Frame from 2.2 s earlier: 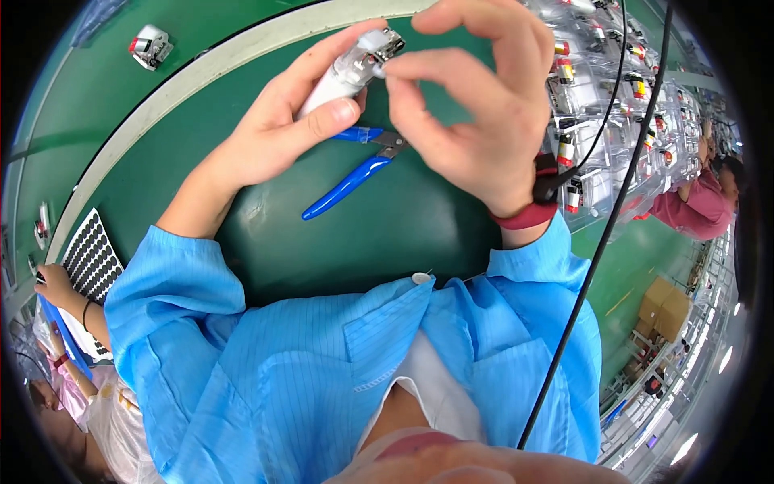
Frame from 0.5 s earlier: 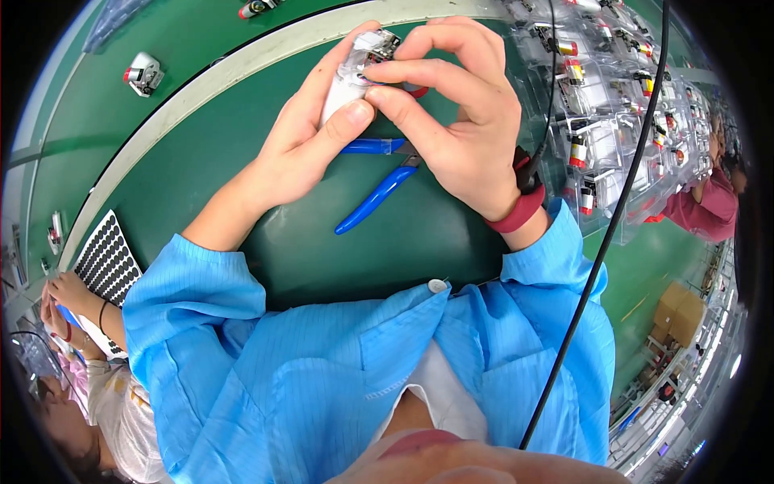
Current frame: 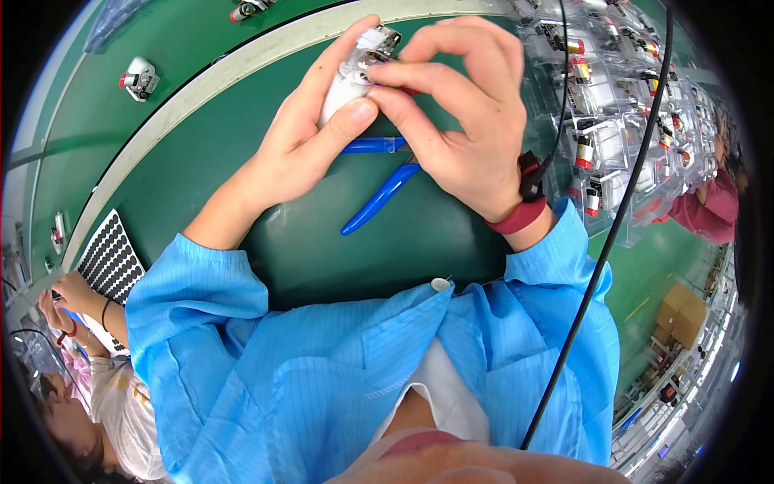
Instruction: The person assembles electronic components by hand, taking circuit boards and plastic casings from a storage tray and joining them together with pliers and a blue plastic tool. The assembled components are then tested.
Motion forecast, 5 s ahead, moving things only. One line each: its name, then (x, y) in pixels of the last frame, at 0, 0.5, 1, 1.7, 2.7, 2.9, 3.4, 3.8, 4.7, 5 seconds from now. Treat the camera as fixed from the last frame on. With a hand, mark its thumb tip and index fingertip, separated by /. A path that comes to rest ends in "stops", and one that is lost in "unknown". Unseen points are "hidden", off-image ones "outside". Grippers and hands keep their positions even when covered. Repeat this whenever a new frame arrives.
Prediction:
blue-handled cutting pliers: (392, 173) (392, 173) (361, 191) (402, 127) (401, 144) (396, 157) (360, 144) (402, 161) (408, 161) (410, 165)
white and clear electronic assembly: (358, 70) (359, 89) (304, 56) (327, 69) (342, 78) (338, 82) (331, 69) (332, 73) (337, 70) (351, 72)
left hand: (373, 108)/(369, 25) (382, 118)/(378, 31) (338, 84)/(303, 8) (358, 96)/(333, 31) (370, 98)/(352, 46) (364, 105)/(347, 49) (362, 97)/(349, 45) (353, 100)/(350, 43) (358, 100)/(363, 40) (369, 104)/(374, 47)
right hand: (386, 96)/(375, 76) (399, 107)/(370, 88) (369, 170)/(369, 147) (395, 74)/(395, 87) (381, 96)/(403, 98) (375, 96)/(382, 103) (357, 112)/(389, 107) (373, 84)/(394, 110) (373, 86)/(393, 112) (377, 99)/(407, 111)

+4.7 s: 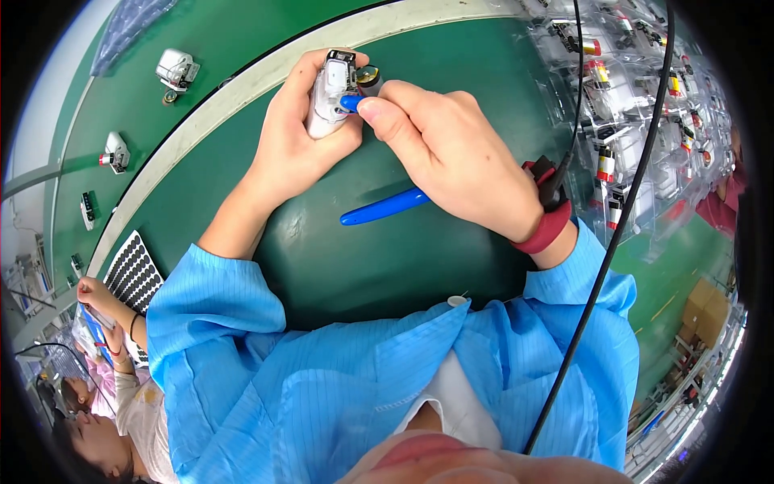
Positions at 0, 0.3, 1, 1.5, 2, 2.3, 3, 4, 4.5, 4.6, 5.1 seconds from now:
blue-handled cutting pliers: (405, 188) (410, 189) (433, 197) (441, 187) (428, 206) (415, 196) (428, 198) (460, 201) stops
white and clear electronic assembly: (333, 93) (346, 94) (363, 93) (381, 87) (283, 71) (304, 37) outside (240, 18) stops
white and clear electronic assembly: hidden hidden hidden hidden hidden hidden hidden (426, 62) (397, 88) (407, 107) (403, 100)
left hand: (358, 120)/(357, 58) (370, 123)/(369, 64) (388, 120)/(383, 62) (402, 117)/(400, 61) (295, 88)/(339, 10) (272, 8)/outside (256, 2)/outside (393, 35)/(410, 5) (369, 72)/(416, 56) (369, 92)/(432, 75) (429, 131)/(439, 77)
right hand: (366, 111)/(393, 133) (373, 123)/(408, 130) (397, 117)/(417, 134) (411, 119)/(439, 127) (392, 119)/(415, 152) (380, 150)/(412, 153) (391, 163)/(407, 161) (432, 94)/(442, 41) (462, 83)/(464, 47) (469, 80)/(459, 30) (449, 116)/(430, 99)

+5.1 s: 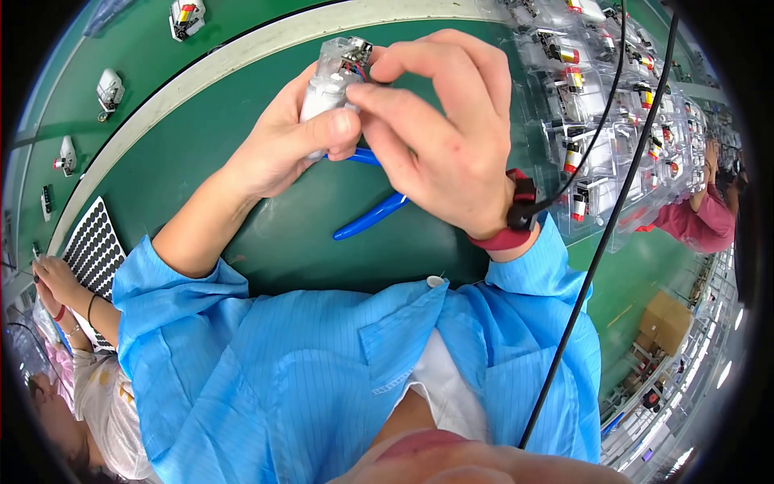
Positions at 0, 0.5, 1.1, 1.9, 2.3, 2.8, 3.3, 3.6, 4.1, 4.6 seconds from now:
white and clear electronic assembly: (333, 87) (350, 101) (352, 111) (348, 111) (348, 105) (355, 106) (357, 116) (369, 108) (358, 98) (358, 108)
left hand: (349, 118)/(379, 67) (365, 146)/(388, 66) (377, 136)/(385, 80) (377, 134)/(384, 80) (383, 127)/(383, 70) (380, 132)/(383, 78) (380, 139)/(385, 79) (385, 134)/(387, 72) (377, 127)/(379, 69) (376, 135)/(384, 75)
right hand: (380, 105)/(357, 86) (390, 132)/(376, 114) (391, 117)/(372, 105) (385, 125)/(365, 118) (384, 111)/(369, 104) (388, 115)/(373, 101) (387, 125)/(361, 117) (402, 119)/(379, 108) (377, 116)/(370, 100) (384, 118)/(371, 107)

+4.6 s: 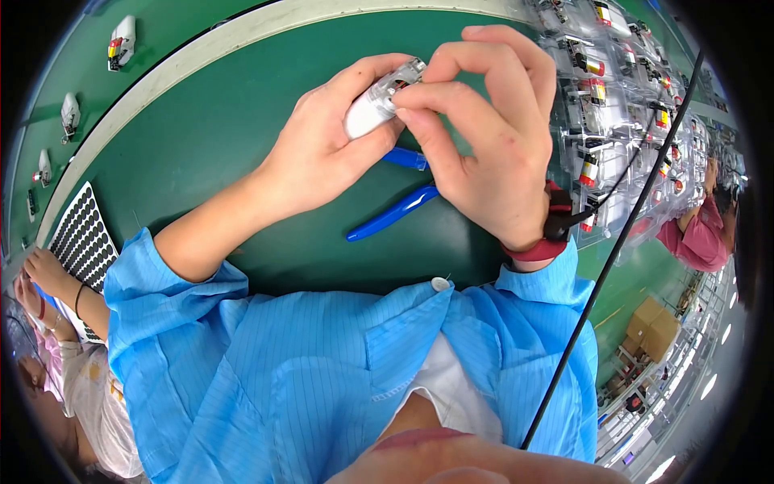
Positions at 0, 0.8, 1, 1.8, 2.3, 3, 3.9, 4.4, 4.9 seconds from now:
blue-handled cutting pliers: (406, 190) (406, 190) (406, 190) (406, 190) (406, 190) (411, 136) (399, 162) (413, 162) (395, 150)
white and clear electronic assembly: (381, 99) (382, 93) (379, 91) (364, 77) (382, 80) (338, 50) (354, 73) (349, 73) (354, 66)
left hand: (396, 129)/(408, 65) (397, 120)/(406, 56) (390, 120)/(398, 57) (377, 105)/(377, 27) (390, 117)/(400, 35) (381, 87)/(345, 7) (377, 105)/(367, 43) (362, 119)/(358, 60) (380, 116)/(374, 56)
right hand: (410, 112)/(402, 100) (391, 114)/(384, 100) (400, 117)/(393, 96) (396, 112)/(385, 80) (429, 113)/(395, 88) (421, 115)/(404, 108) (384, 103)/(416, 105) (403, 87)/(396, 103) (387, 104)/(427, 110)

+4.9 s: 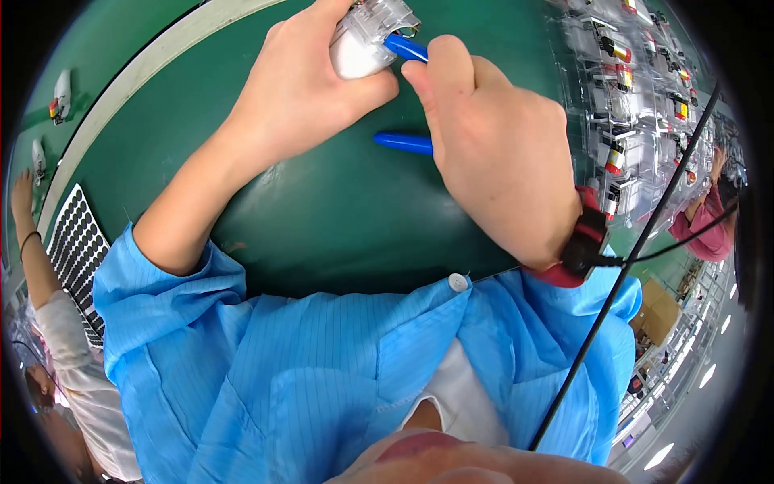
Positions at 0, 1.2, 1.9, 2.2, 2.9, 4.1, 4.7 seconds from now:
blue-handled cutting pliers: (415, 131) (365, 153) (393, 168) (394, 173) (396, 138) (405, 152) (391, 169)
white and clear electronic assembly: (369, 36) (305, 69) (290, 82) (280, 83) (322, 54) (294, 31) (168, 33)
left hand: (400, 93)/(392, 25) (365, 88)/(355, 26) (358, 125)/(359, 57) (346, 117)/(339, 47) (368, 97)/(366, 28) (343, 84)/(370, 16) (255, 61)/outside
right hand: (404, 80)/(449, 86) (347, 91)/(400, 94) (350, 95)/(403, 96) (357, 72)/(399, 91) (360, 86)/(417, 87) (351, 35)/(372, 84) (337, 71)/(355, 122)

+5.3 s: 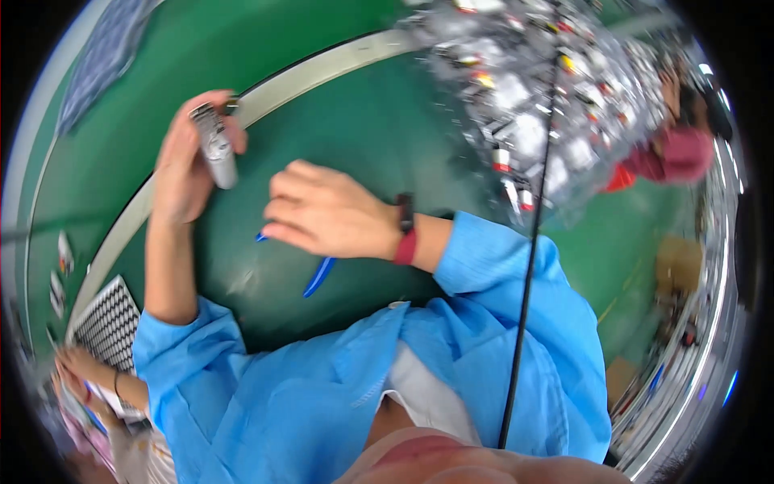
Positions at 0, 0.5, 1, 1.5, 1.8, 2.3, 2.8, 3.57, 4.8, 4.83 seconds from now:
blue-handled cutting pliers: (314, 264) (347, 233) stops
white and clear electronic assembly: (214, 143) (171, 99) (157, 121) stops
white and clear electronic assembly: hidden hidden hidden (282, 164) (269, 149) (271, 156) (263, 170) (282, 187) (300, 164) (299, 162)
left hand: (190, 119)/(225, 84) (169, 118)/(168, 103) (306, 180)/(320, 175) (313, 188)/(317, 139) (272, 156)/(264, 118) (285, 172)/(248, 116) (259, 182)/(289, 153) (266, 168)/(318, 174) (322, 189)/(307, 119) (323, 189)/(309, 120)
right hand: (274, 235)/(284, 221) (511, 169)/(513, 161) (613, 102)/(612, 103) (331, 123)/(324, 125) (293, 173)/(309, 163) (292, 155)/(299, 140) (338, 119)/(320, 98) (304, 177)/(295, 165) (333, 166)/(319, 164) (332, 165)/(318, 164)

